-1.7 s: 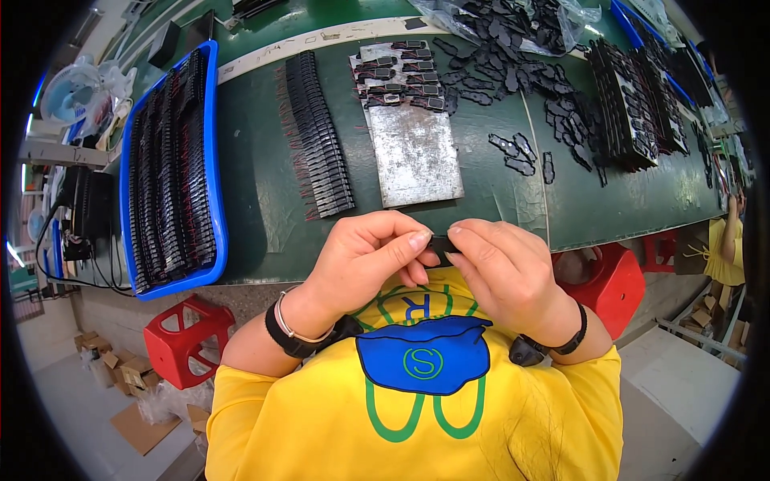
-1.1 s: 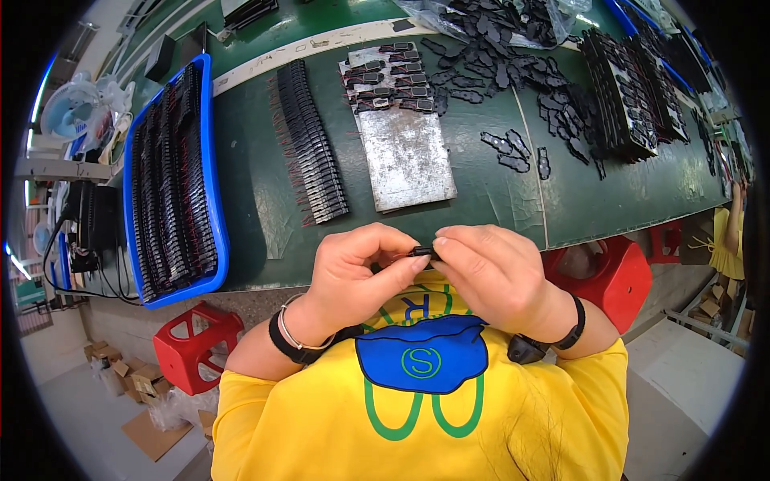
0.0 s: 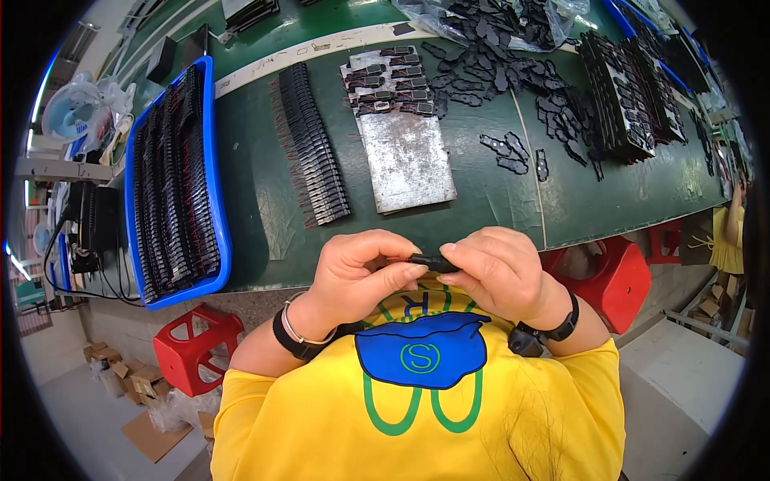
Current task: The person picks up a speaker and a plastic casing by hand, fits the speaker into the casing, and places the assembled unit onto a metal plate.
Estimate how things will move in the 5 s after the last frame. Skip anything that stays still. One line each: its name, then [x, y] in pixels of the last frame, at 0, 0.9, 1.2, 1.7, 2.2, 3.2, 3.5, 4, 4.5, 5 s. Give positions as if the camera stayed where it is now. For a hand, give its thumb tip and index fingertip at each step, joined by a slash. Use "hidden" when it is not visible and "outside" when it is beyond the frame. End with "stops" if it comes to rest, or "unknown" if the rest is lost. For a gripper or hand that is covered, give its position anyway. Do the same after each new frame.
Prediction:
black cased speaker with wires: [433, 261] [437, 263] [444, 263] [423, 255] [418, 257] [453, 264] [439, 273] [440, 278] [360, 238] [338, 227]
left hand: [414, 267]/[417, 255] [426, 276]/[424, 258] [422, 271]/[426, 258] [397, 254]/[397, 251] [388, 252]/[390, 245] [419, 270]/[424, 254] [416, 284]/[420, 260] [421, 281]/[425, 266] [338, 240]/[353, 229] [328, 236]/[325, 227]
right hand: [440, 278]/[446, 250] [447, 270]/[451, 258] [443, 272]/[446, 259] [417, 271]/[426, 253] [421, 269]/[448, 257] [446, 276]/[456, 265] [442, 284]/[456, 270] [441, 283]/[453, 270] [449, 249]/[451, 249] [478, 232]/[481, 232]

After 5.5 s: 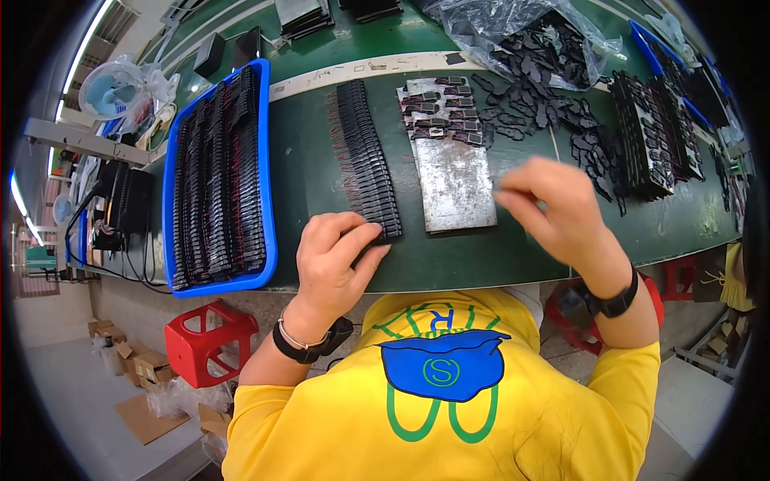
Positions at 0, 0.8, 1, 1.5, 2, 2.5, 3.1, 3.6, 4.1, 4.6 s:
black cased speaker with wires: [385, 238] [371, 228] stops
black speaker housing with red wires: [431, 132] [431, 132] [431, 133] [435, 143] [440, 145] [449, 209] [441, 228] [474, 271] stops
black speaker housing with red wires: [433, 123] [433, 123] [431, 124] [442, 134] [434, 138] [452, 203] [465, 189] stops
left hand: [379, 247]/[377, 232] [374, 232]/[381, 196] [375, 237]/[372, 196] [399, 253]/[403, 225] [407, 276]/[415, 262] [436, 216]/[435, 196] [411, 221]/[420, 213] [452, 263]/[459, 254] [456, 275]/[464, 263] [452, 275]/[461, 265]
right hand: [501, 195]/[505, 186] [446, 127]/[448, 118] [451, 132]/[450, 120] [482, 165]/[480, 151] [466, 141]/[455, 134] [479, 208]/[478, 199] [488, 198]/[486, 186] [468, 278]/[474, 261] [474, 281]/[481, 263] [476, 285]/[483, 268]

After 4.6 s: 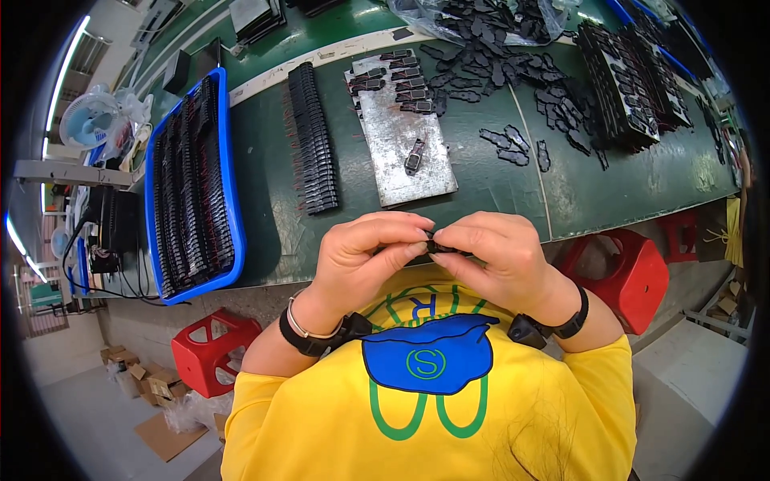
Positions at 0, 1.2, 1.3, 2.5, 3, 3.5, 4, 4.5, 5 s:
black speaker housing with red wires: [438, 244] [427, 244] [429, 247] [430, 258] [430, 261] [420, 253] [437, 235] stops
flat black plastic casing cover: [516, 137] [516, 137] [516, 137] [523, 131] [552, 162] [572, 193] [553, 201] [442, 238] [441, 236]
left hand: [416, 249]/[422, 237] [409, 232]/[419, 235] [412, 231]/[420, 234] [399, 244]/[409, 246] [397, 249]/[406, 247] [390, 242]/[399, 240] [403, 219]/[414, 226] [407, 222]/[421, 226] [409, 225]/[425, 225]
right hand: [444, 257]/[445, 238] [453, 257]/[444, 246] [452, 257]/[443, 246] [523, 142]/[512, 124] [558, 172]/[560, 152] [569, 203]/[573, 182] [551, 216]/[555, 195] [459, 253]/[457, 231] [459, 250]/[455, 228]

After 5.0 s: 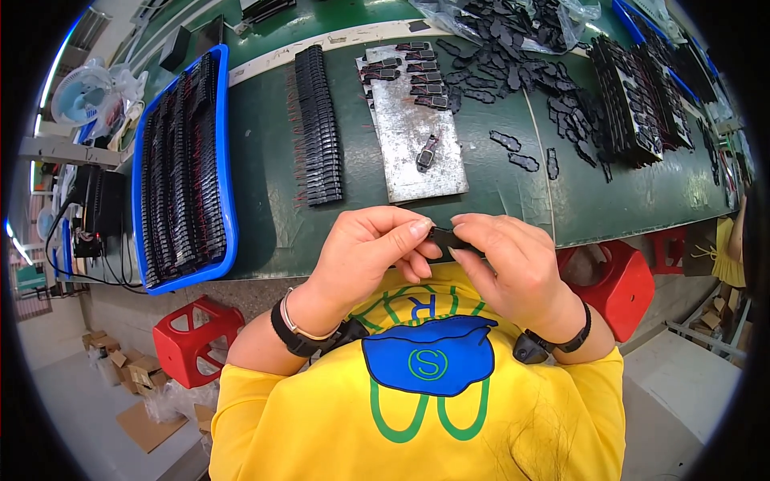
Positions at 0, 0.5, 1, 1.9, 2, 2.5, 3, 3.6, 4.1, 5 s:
black speaker housing with red wires: [440, 238] [441, 242] [435, 251] [420, 259] [410, 261] [331, 207] hidden hidden hidden hidden
black speaker housing with red wires: [426, 155] [426, 155] [426, 155] [426, 155] [426, 155] [426, 155] [428, 161] [433, 186] [419, 229] [418, 234]
flat black plastic casing cover: [451, 238] [448, 241] [450, 254] [421, 259] [412, 262] [331, 208] hidden hidden hidden hidden
left hand: [416, 223]/[431, 225] [420, 238]/[429, 235] [419, 260]/[416, 246] [402, 266]/[405, 249] [389, 268]/[393, 254] [318, 221]/[315, 209] [358, 236]/[353, 212] [386, 228]/[393, 204] [395, 221]/[404, 214] [397, 220]/[408, 217]
right hand: [465, 252]/[465, 230] [462, 249]/[463, 231] [452, 259]/[454, 234] [429, 267]/[431, 253] [419, 270]/[420, 254] [439, 173]/[457, 161] [442, 184]/[454, 174] [441, 196]/[449, 181] [430, 233]/[429, 216] [434, 241]/[430, 231]

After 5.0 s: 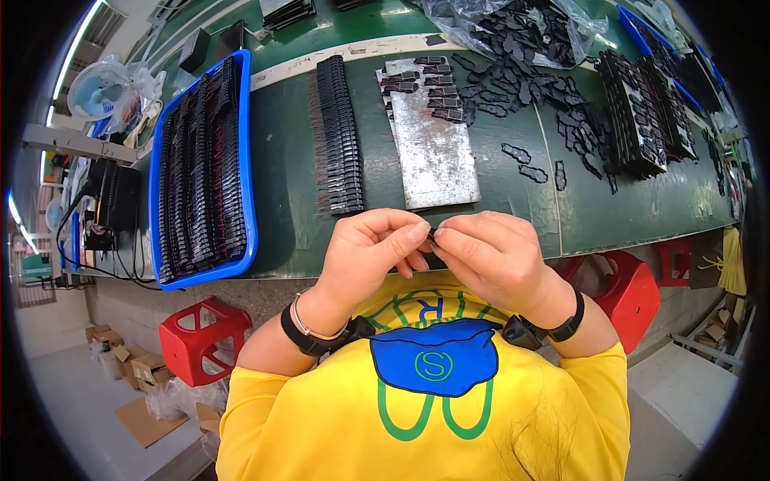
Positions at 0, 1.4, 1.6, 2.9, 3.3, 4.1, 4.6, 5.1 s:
black speaker housing with red wires: [434, 238] [439, 255] [439, 254] [435, 255] [435, 255] [433, 261] stops
flat black plastic casing cover: [516, 153] [509, 151] [509, 149] [443, 255] [443, 255] [438, 263] stops
left hand: [414, 225]/[424, 223] [408, 252]/[416, 251] [407, 252]/[415, 251] [421, 241]/[434, 244] [420, 242]/[435, 245] [421, 270]/[422, 260] [427, 274]/[426, 261] [426, 274]/[427, 249]
right hand: [448, 247]/[446, 236] [517, 163]/[521, 149] [519, 158]/[517, 142] [465, 262]/[462, 244] [464, 263]/[460, 245] [455, 268]/[451, 250] [448, 276]/[451, 257] [447, 275]/[453, 260]

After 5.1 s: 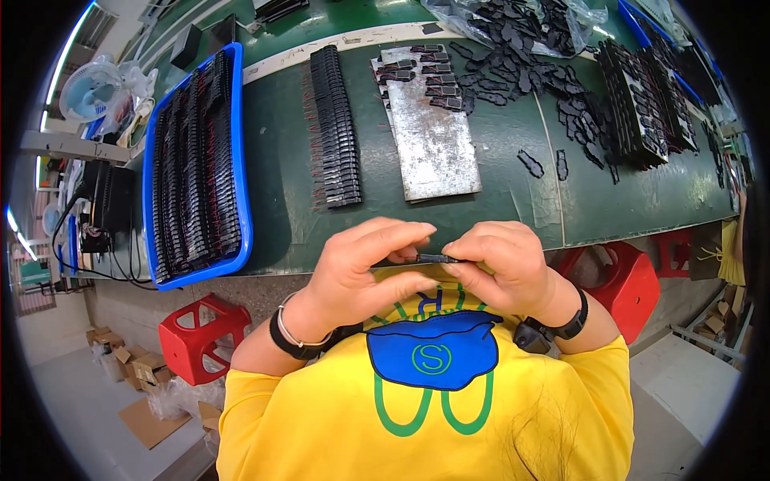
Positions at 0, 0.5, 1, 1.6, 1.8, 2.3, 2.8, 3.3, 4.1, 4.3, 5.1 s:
black speaker housing with red wires: [436, 259] [353, 230] [350, 210] hidden hidden hidden hidden hidden hidden hidden hidden
flat black plastic casing cover: [439, 260] [356, 231] [353, 211] hidden hidden hidden hidden hidden hidden hidden hidden
black speaker housing with red wires: [399, 75] [399, 75] [404, 74] [406, 211] [418, 225] [443, 234] [445, 225] [443, 226] [443, 229] [432, 227] [438, 236]
left hand: [427, 267]/[427, 241] [352, 243]/[353, 233] [335, 223]/[331, 210] [382, 215]/[391, 199] [391, 220]/[399, 204] [419, 227]/[424, 216] [422, 226]/[423, 214] [422, 220]/[426, 197] [420, 220]/[429, 222] [407, 218]/[419, 219] [403, 230]/[414, 224]
right hand: [449, 267]/[455, 253] [436, 255]/[440, 232] [413, 78]/[417, 65] [425, 223]/[417, 202] [427, 232]/[424, 210] [443, 240]/[445, 222] [453, 238]/[453, 217] [456, 238]/[459, 227] [459, 244]/[459, 234] [459, 243]/[462, 226] [537, 189]/[544, 179]

